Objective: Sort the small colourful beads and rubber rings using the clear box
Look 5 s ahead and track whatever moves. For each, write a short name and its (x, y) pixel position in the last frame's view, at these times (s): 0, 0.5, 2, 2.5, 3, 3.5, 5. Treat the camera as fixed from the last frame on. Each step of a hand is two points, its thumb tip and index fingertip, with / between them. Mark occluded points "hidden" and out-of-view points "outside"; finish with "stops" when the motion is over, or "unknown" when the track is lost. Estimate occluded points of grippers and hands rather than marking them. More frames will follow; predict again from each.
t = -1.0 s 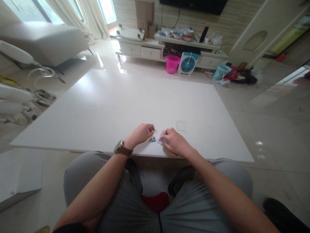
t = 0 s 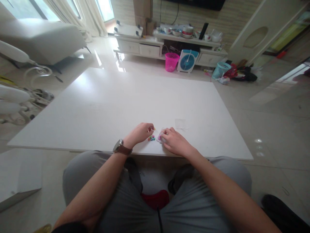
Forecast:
left hand: (152, 131)/(154, 132) (152, 131)/(154, 132) (153, 133)/(155, 134) (157, 140)/(163, 131) (160, 141)/(166, 130) stops

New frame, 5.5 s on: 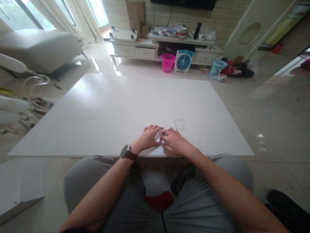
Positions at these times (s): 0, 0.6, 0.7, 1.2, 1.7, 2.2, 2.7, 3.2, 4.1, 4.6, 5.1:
red-orange bead: hidden hidden hidden hidden hidden hidden (149, 132) (148, 132) (151, 131) (160, 135) hidden
left hand: (162, 143)/(165, 131) (161, 143)/(165, 131) (161, 143)/(165, 131) (151, 139)/(154, 132) (151, 142)/(153, 139) (149, 141)/(153, 141) (144, 132)/(146, 131) (147, 133)/(150, 133) (151, 132)/(155, 129) (163, 137)/(162, 133) (154, 130)/(155, 129)

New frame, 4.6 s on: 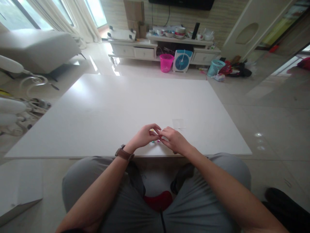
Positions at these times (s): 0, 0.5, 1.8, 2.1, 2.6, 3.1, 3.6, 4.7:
pink bead: (144, 130) (144, 130) (144, 130) (145, 130) (149, 131) (158, 135) hidden hidden
left hand: (161, 137)/(161, 133) (153, 130)/(153, 129) (141, 129)/(143, 127) (144, 130)/(147, 128) (150, 131)/(150, 132) (160, 137)/(158, 134) (156, 134)/(156, 132) (149, 134)/(148, 136)
right hand: (160, 140)/(158, 139) (162, 139)/(162, 139) (166, 143)/(162, 143) (165, 139)/(161, 138) (164, 138)/(161, 136) (159, 137)/(158, 137) (161, 137)/(161, 138) (163, 141)/(161, 143)

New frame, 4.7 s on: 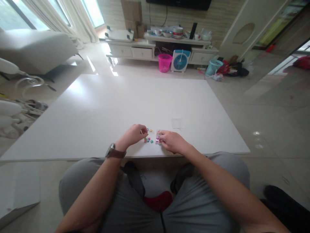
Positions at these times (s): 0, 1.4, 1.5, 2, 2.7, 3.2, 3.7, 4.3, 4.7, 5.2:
green bead: hidden hidden hidden (145, 138) (156, 133) (158, 134) (156, 134) hidden hidden hidden
left hand: (147, 135)/(147, 136) (146, 139)/(147, 137) (146, 139)/(147, 137) (145, 139)/(146, 140) (160, 135)/(159, 136) (160, 137)/(159, 138) (155, 137)/(156, 135) (157, 138)/(157, 136) (161, 136)/(158, 133) (154, 133)/(154, 131)
right hand: (161, 141)/(160, 143) (161, 142)/(160, 144) (161, 142)/(160, 144) (162, 140)/(160, 141) (159, 136)/(157, 137) (160, 137)/(158, 138) (160, 138)/(159, 139) (164, 137)/(161, 137) (160, 138)/(157, 136) (164, 137)/(164, 137)

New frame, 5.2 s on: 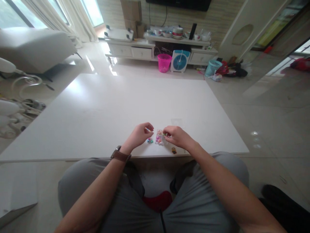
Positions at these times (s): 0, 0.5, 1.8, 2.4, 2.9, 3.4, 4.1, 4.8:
purple bead: (149, 139) (149, 139) (149, 139) (149, 138) (157, 137) (159, 136) hidden hidden
left hand: (154, 133)/(154, 132) (151, 133)/(153, 131) (145, 142)/(153, 139) (147, 141)/(152, 141) (159, 138)/(158, 134) (160, 138)/(159, 131) stops
right hand: (164, 137)/(164, 138) (167, 138)/(165, 140) (170, 140)/(167, 142) (169, 140)/(167, 141) (161, 139)/(158, 137) (162, 137)/(160, 137) (165, 141)/(164, 144) (167, 142)/(168, 144)

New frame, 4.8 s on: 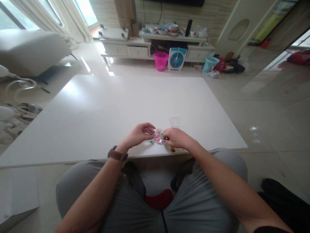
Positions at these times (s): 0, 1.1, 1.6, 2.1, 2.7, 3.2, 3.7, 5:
left hand: (156, 137)/(155, 130) (159, 135)/(157, 132) (156, 133)/(155, 131) (151, 130)/(152, 130) (145, 130)/(147, 130) (143, 130)/(148, 130) (144, 130)/(147, 127) (146, 131)/(151, 127)
right hand: (165, 140)/(166, 142) (163, 138)/(162, 139) (167, 139)/(164, 140) (168, 140)/(166, 142) (168, 140)/(167, 142) (168, 140)/(168, 142) (166, 137)/(164, 136) (162, 139)/(164, 140)

